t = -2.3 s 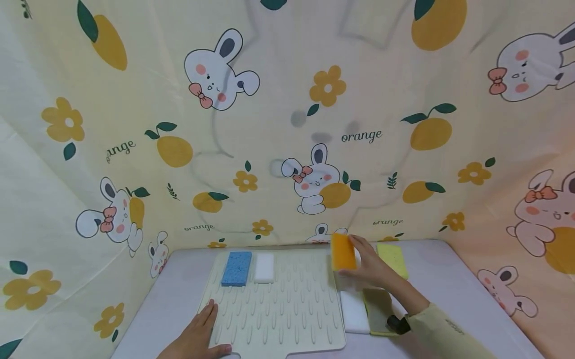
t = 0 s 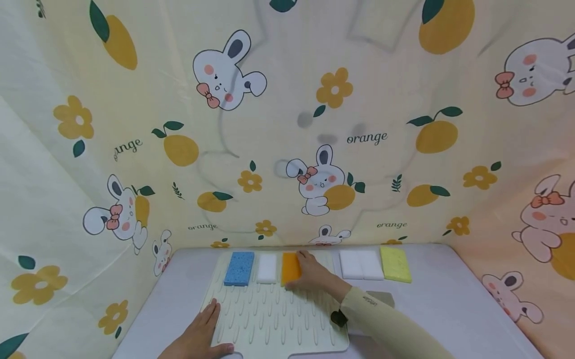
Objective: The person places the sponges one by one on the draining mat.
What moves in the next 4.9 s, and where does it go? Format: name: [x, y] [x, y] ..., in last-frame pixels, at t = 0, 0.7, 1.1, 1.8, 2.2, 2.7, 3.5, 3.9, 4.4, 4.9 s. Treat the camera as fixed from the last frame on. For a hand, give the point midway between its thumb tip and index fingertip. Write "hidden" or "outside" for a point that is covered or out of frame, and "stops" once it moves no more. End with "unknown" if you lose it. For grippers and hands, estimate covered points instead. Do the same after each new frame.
right hand: [296, 268] [298, 266] [308, 263] [334, 262] [347, 264] [369, 261] [394, 259] [399, 262] stops

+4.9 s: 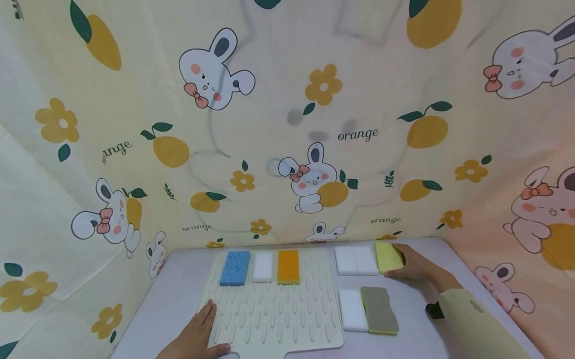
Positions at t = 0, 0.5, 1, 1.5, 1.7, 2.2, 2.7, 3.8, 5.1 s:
yellow sponge: [389, 258] [392, 259] [397, 256] [378, 253] [368, 252] [348, 253] [331, 256] [315, 263] [314, 265]
right hand: [395, 258] [398, 261] [403, 257] [383, 252] [374, 252] [354, 252] [337, 255] [320, 261] [321, 262]

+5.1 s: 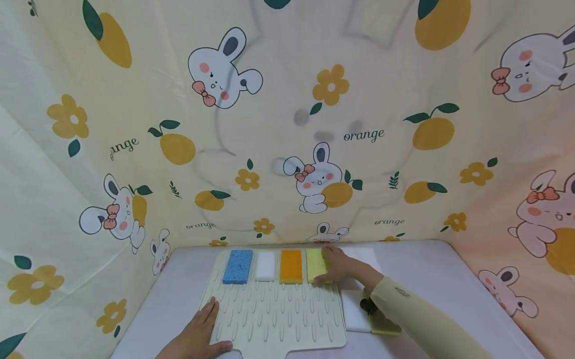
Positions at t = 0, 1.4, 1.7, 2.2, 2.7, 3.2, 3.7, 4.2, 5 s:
right hand: [324, 262] [355, 278] [361, 288] [377, 302] [384, 306] [388, 306] stops

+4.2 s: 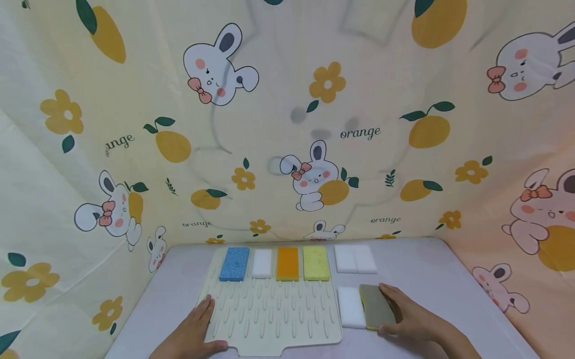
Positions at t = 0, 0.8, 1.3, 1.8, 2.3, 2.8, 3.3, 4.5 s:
gray and yellow scouring sponge: [377, 306] [377, 307] [376, 297] [356, 289] [335, 288] [314, 288] [295, 289] [254, 298]
right hand: [384, 306] [384, 305] [383, 294] [363, 288] [342, 287] [322, 287] [301, 287] [262, 296]

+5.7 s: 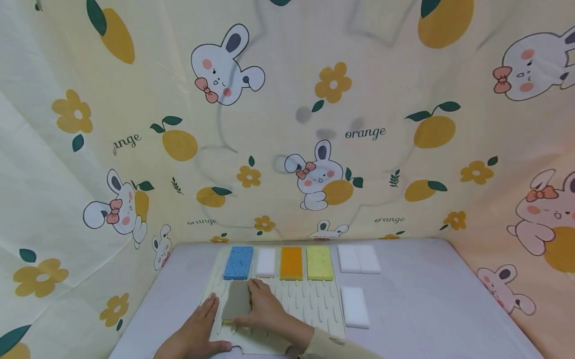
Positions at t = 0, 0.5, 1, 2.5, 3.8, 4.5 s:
right hand: [246, 299] [241, 300] [241, 299] [286, 284] [341, 291] [359, 302]

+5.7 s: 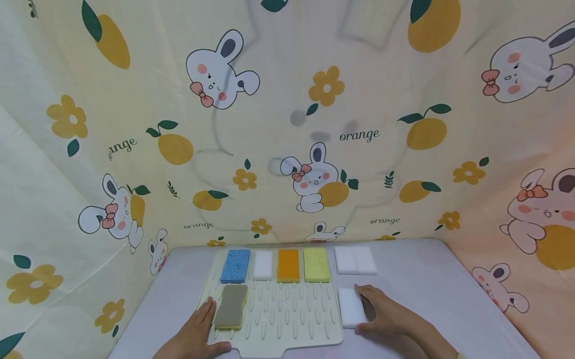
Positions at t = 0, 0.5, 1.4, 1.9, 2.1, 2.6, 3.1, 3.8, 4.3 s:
white sponge: [352, 307] [352, 303] [329, 304] [319, 303] [315, 303] [302, 304] [289, 305] [270, 307] [264, 309]
right hand: [361, 307] [361, 302] [338, 302] [328, 301] [324, 301] [311, 303] [297, 305] [278, 306] [273, 309]

